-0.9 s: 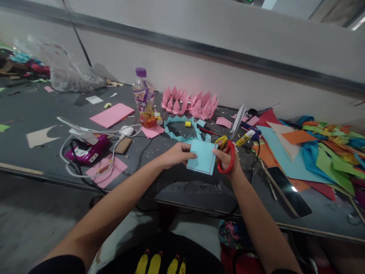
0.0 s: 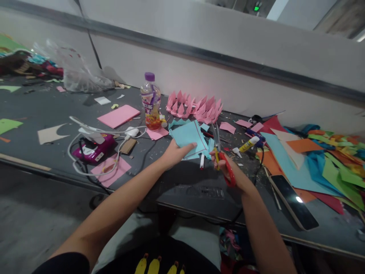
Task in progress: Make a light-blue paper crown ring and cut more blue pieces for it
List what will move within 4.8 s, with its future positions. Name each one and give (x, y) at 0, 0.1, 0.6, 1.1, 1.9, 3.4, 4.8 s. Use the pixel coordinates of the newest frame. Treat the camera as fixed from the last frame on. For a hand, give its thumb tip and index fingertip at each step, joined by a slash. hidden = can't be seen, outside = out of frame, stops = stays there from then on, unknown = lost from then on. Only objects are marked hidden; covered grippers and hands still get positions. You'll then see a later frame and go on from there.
stack of light-blue paper squares: (190, 139) (185, 134) (184, 134) (185, 135) (185, 135) (186, 136) (192, 145)
scissors with red and yellow handles: (221, 155) (217, 156) (212, 158) stops
left hand: (196, 145)/(195, 136) (192, 139)/(189, 131) (192, 139)/(190, 132) (193, 140)/(192, 135) (192, 140)/(188, 129) (193, 143)/(192, 138) (201, 153)/(200, 145)
right hand: (217, 153)/(212, 157) (214, 156)/(209, 158) (208, 165)/(206, 165) (207, 166)/(205, 162) (210, 168)/(208, 169) (210, 167)/(207, 168) (206, 166)/(206, 165)

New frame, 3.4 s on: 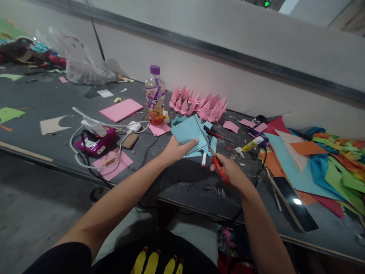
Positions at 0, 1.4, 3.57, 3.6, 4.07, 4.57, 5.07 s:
stack of light-blue paper squares: (190, 133) (196, 143) stops
left hand: (197, 141)/(196, 136) (204, 151)/(204, 142) stops

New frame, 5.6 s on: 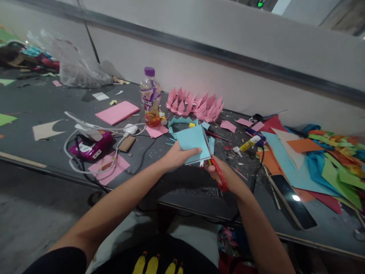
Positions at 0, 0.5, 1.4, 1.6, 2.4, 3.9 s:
stack of light-blue paper squares: (193, 144) (193, 144) (196, 146) (199, 150) (202, 162) (200, 150)
scissors with red and yellow handles: (213, 161) (212, 160) (227, 148) (231, 149) (235, 147) (236, 147)
left hand: (203, 151)/(199, 147) (203, 151)/(198, 148) (203, 151)/(204, 145) (203, 151)/(203, 149) (206, 165)/(206, 161) (204, 153)/(202, 150)
right hand: (208, 165)/(206, 167) (205, 163)/(206, 168) (208, 156)/(216, 154) (213, 158)/(219, 155) (217, 158)/(222, 153) (214, 153)/(223, 151)

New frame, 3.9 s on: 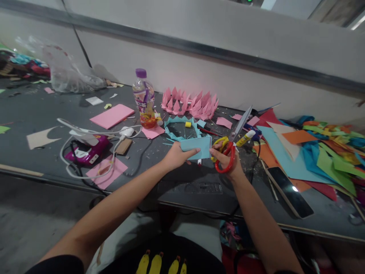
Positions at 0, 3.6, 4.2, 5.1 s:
stack of light-blue paper squares: (196, 148) (183, 133) (183, 133) (186, 137)
scissors with red and yellow handles: (230, 143) (209, 152) (209, 152) hidden
left hand: (200, 151)/(198, 148) (189, 134)/(186, 137) (189, 135)/(185, 136) (192, 139)/(187, 139)
right hand: (209, 150)/(219, 147) (205, 162)/(207, 163) (204, 161)/(206, 161) unknown

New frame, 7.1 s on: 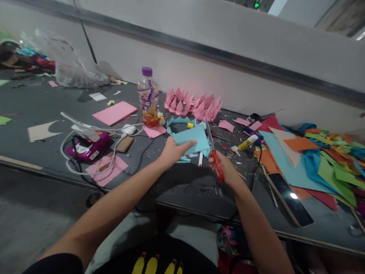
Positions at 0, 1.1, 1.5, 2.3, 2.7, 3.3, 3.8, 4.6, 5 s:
stack of light-blue paper squares: (191, 139) (203, 152) (195, 168) (185, 141) (183, 138) (181, 137) (183, 140) (187, 143) (187, 144)
scissors with red and yellow handles: (214, 154) (236, 146) (225, 150) (208, 159) stops
left hand: (197, 143)/(195, 140) (199, 154)/(199, 155) (205, 169)/(203, 166) (190, 137)/(188, 135) (186, 133)/(183, 136) (184, 132)/(179, 137) (187, 136)/(184, 140) (191, 138)/(188, 140) (191, 139)/(188, 141)
right hand: (207, 156)/(209, 160) (217, 154)/(223, 149) (210, 162)/(213, 157) (201, 168)/(200, 164) (202, 170)/(202, 168) (207, 169)/(207, 169) (203, 171)/(206, 168) (202, 171)/(204, 165) (205, 170)/(207, 166)

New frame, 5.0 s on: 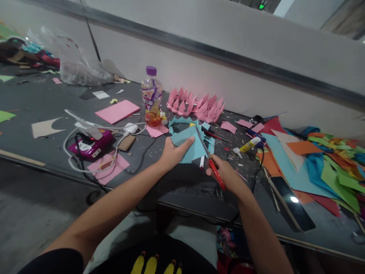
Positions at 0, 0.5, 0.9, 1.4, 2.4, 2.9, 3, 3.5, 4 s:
stack of light-blue paper squares: (189, 144) (190, 144) (192, 146) (192, 147) (191, 145) (192, 146) (191, 146) (188, 142) (188, 172)
scissors with red and yellow handles: (210, 160) (210, 160) (210, 160) (211, 160) (210, 159) (210, 160) (210, 160) (215, 155) (223, 150)
left hand: (194, 139)/(191, 142) (194, 139)/(191, 141) (197, 142)/(193, 142) (198, 143)/(194, 144) (195, 141)/(192, 141) (197, 141)/(193, 141) (197, 141)/(193, 141) (193, 138)/(191, 137) (196, 169)/(192, 167)
right hand: (206, 171)/(209, 167) (206, 169)/(208, 168) (206, 168)/(206, 168) (205, 168)/(206, 166) (206, 168)/(207, 168) (203, 165)/(206, 168) (203, 163)/(205, 167) (210, 159)/(211, 158) (221, 157)/(223, 151)

